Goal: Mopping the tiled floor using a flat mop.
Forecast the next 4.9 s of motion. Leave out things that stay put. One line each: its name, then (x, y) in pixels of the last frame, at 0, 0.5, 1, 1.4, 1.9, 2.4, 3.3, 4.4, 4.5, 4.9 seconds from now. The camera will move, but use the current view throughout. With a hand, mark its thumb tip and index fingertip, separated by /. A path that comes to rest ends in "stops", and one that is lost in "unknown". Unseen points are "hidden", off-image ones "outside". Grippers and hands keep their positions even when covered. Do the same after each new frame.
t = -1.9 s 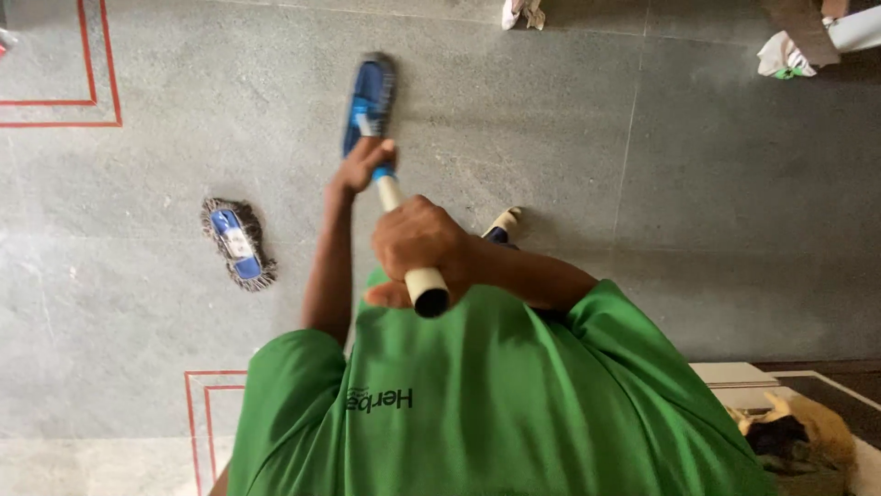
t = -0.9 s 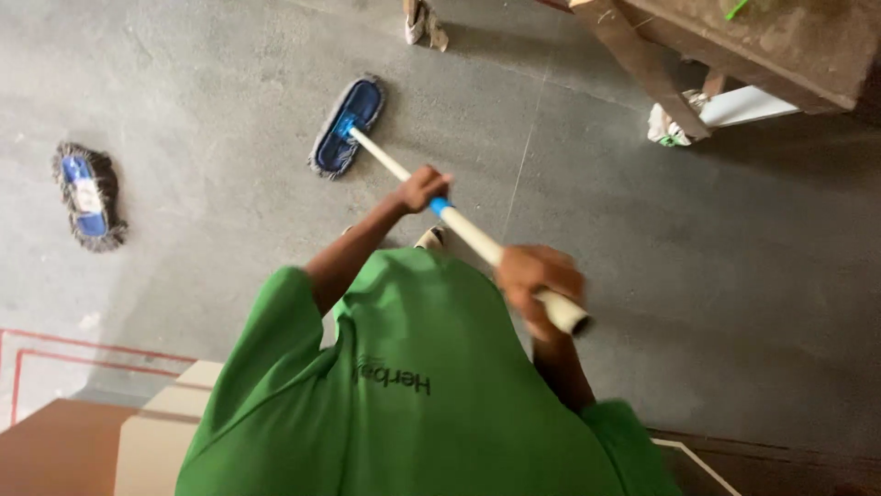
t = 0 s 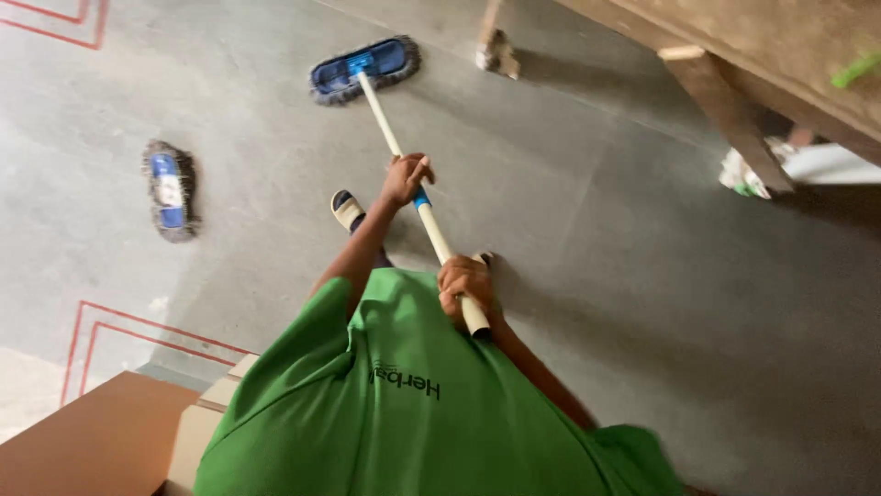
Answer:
flat mop with cream handle and blue head: (394, 149) (288, 73) outside outside outside outside outside outside outside outside
left hand: (430, 162)/(429, 185) (352, 130)/(355, 112) (316, 36)/(325, 27) outside outside outside outside outside outside outside
right hand: (438, 290)/(453, 293) (246, 202)/(263, 205) (162, 57)/(177, 65) outside outside outside outside outside outside outside

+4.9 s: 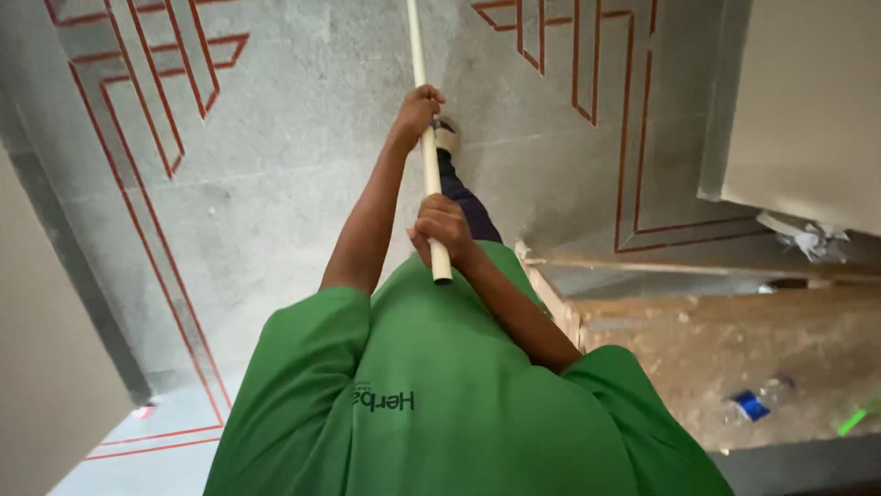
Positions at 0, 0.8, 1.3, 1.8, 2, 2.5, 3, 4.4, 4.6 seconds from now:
flat mop with cream handle and blue head: (420, 76) (438, 220) (445, 54) outside (456, 4) (444, 146) (435, 229) outside outside
left hand: (436, 105)/(441, 102) (463, 221)/(461, 223) (465, 97)/(470, 96) outside outside (481, 149)/(485, 142) (463, 229)/(464, 223) outside (519, 29)/(525, 36)
right hand: (410, 224)/(425, 234) (425, 396)/(443, 398) (436, 199)/(453, 209) (464, 1)/(486, 6) (434, 66)/(456, 69) (431, 301)/(451, 311) (407, 417)/(427, 416) (508, 21)/(530, 24) (528, 125)/(545, 134)

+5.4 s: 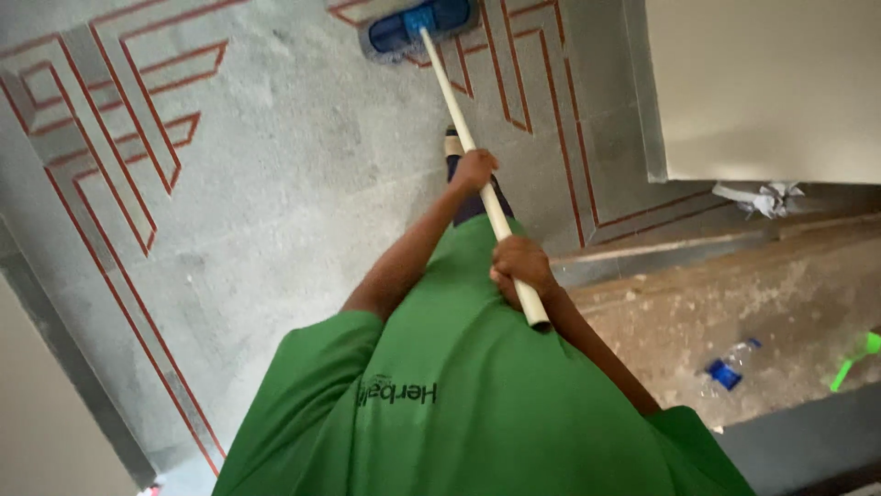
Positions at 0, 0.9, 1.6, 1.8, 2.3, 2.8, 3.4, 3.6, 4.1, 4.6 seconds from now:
flat mop with cream handle and blue head: (465, 136) outside outside (590, 34) (598, 2) outside outside outside (678, 24) outside
left hand: (489, 155)/(493, 164) outside (570, 46)/(574, 45) (589, 81)/(589, 75) (606, 75)/(604, 72) outside outside outside (667, 89)/(671, 73) (669, 20)/outside
right hand: (489, 265)/(499, 270) outside (653, 91)/(660, 98) (684, 136)/(687, 147) (717, 95)/(716, 110) outside outside (712, 42)/(716, 40) (791, 121)/(789, 131) (802, 0)/(806, 11)

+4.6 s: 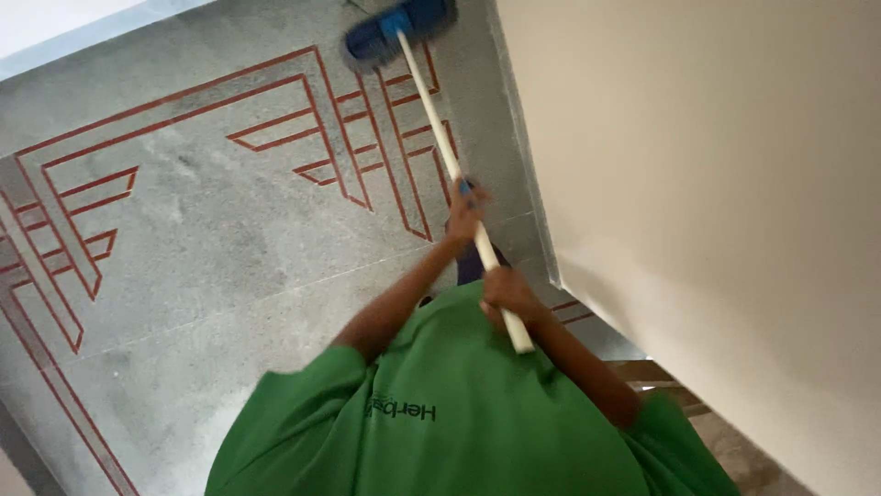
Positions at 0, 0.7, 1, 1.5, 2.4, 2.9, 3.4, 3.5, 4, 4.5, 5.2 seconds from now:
flat mop with cream handle and blue head: (447, 154) (465, 98) (494, 195) (508, 217) (524, 45) (488, 183) (493, 230) (493, 217) (496, 72) (502, 80) (493, 197)
left hand: (481, 206)/(462, 174) (485, 117)/(483, 101) (519, 210)/(528, 197) (537, 251)/(536, 245) (552, 68)/(556, 69) (495, 183)/(503, 175) (507, 249)/(486, 224) (500, 234)/(486, 216) (512, 110)/(492, 86) (502, 107)/(491, 97) (498, 206)/(502, 206)
right hand: (486, 294)/(497, 297) (497, 211)/(501, 216) (535, 329)/(540, 330) (538, 356)/(540, 355) (598, 106)/(593, 111) (528, 313)/(531, 319) (524, 371)/(525, 373) (520, 364)/(522, 360) (536, 183)/(538, 188) (540, 210)/(545, 204) (533, 295)/(514, 294)

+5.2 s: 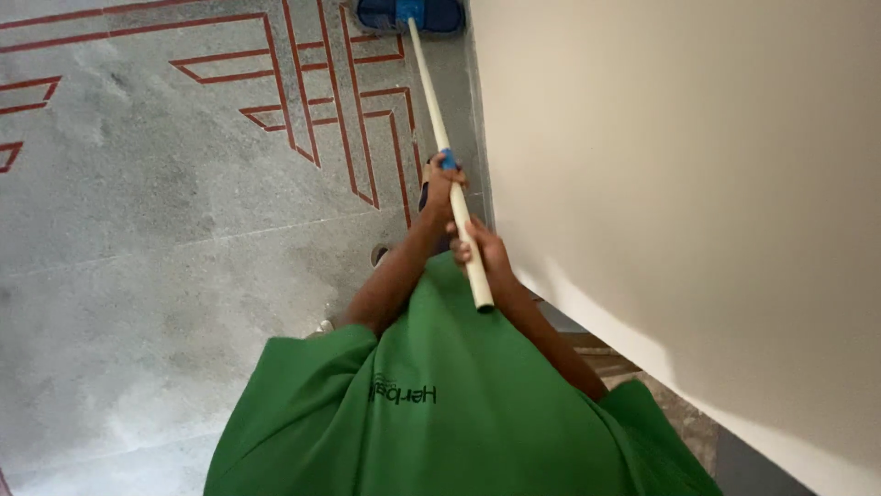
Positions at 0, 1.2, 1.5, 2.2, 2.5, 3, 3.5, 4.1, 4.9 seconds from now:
flat mop with cream handle and blue head: (442, 138) (455, 60) (472, 6) (462, 125) (464, 177) (456, 169) (449, 80) (454, 107) (467, 263)
left hand: (448, 159)/(452, 161) (476, 106)/(475, 99) (494, 59)/(491, 50) (484, 167)/(483, 163) (497, 218)/(496, 215) (480, 213)/(480, 209) (451, 65)/(447, 19) (480, 165)/(480, 152) (503, 305)/(491, 307)
right hand: (468, 228)/(450, 231) (493, 142)/(491, 138) (516, 94)/(515, 90) (499, 219)/(495, 206) (510, 269)/(503, 278) (485, 264)/(485, 274) (450, 100)/(449, 103) (485, 208)/(481, 218) (512, 387)/(508, 365)

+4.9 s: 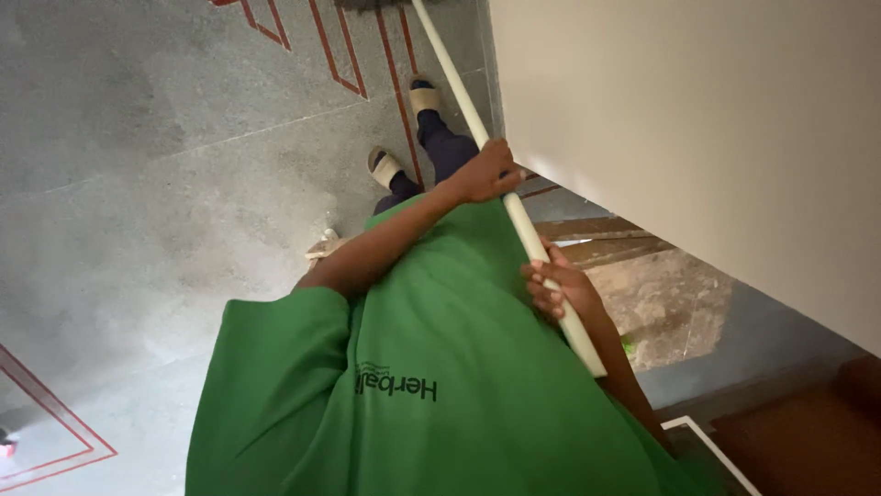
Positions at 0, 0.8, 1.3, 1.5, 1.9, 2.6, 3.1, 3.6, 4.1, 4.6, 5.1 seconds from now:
flat mop with cream handle and blue head: (479, 134) outside outside outside (302, 105) (251, 99) outside outside (161, 171) (149, 215) (92, 59)
left hand: (521, 181)/(507, 185) outside (427, 3)/(423, 9) (412, 79)/(406, 83) (365, 174)/(357, 176) (304, 157)/(301, 163) outside outside (242, 201)/(239, 205) (216, 254)/(220, 253) (171, 120)/(181, 119)
right hand: (538, 263)/(531, 243) (450, 14)/(452, 0) (402, 10)/(408, 30) (364, 110)/(369, 123) (350, 217)/(360, 222) (304, 231)/(313, 199) (258, 23)/(271, 3) (196, 25)/(212, 40) (217, 274)/(223, 279) (193, 335)/(209, 292) (135, 187)/(160, 164)

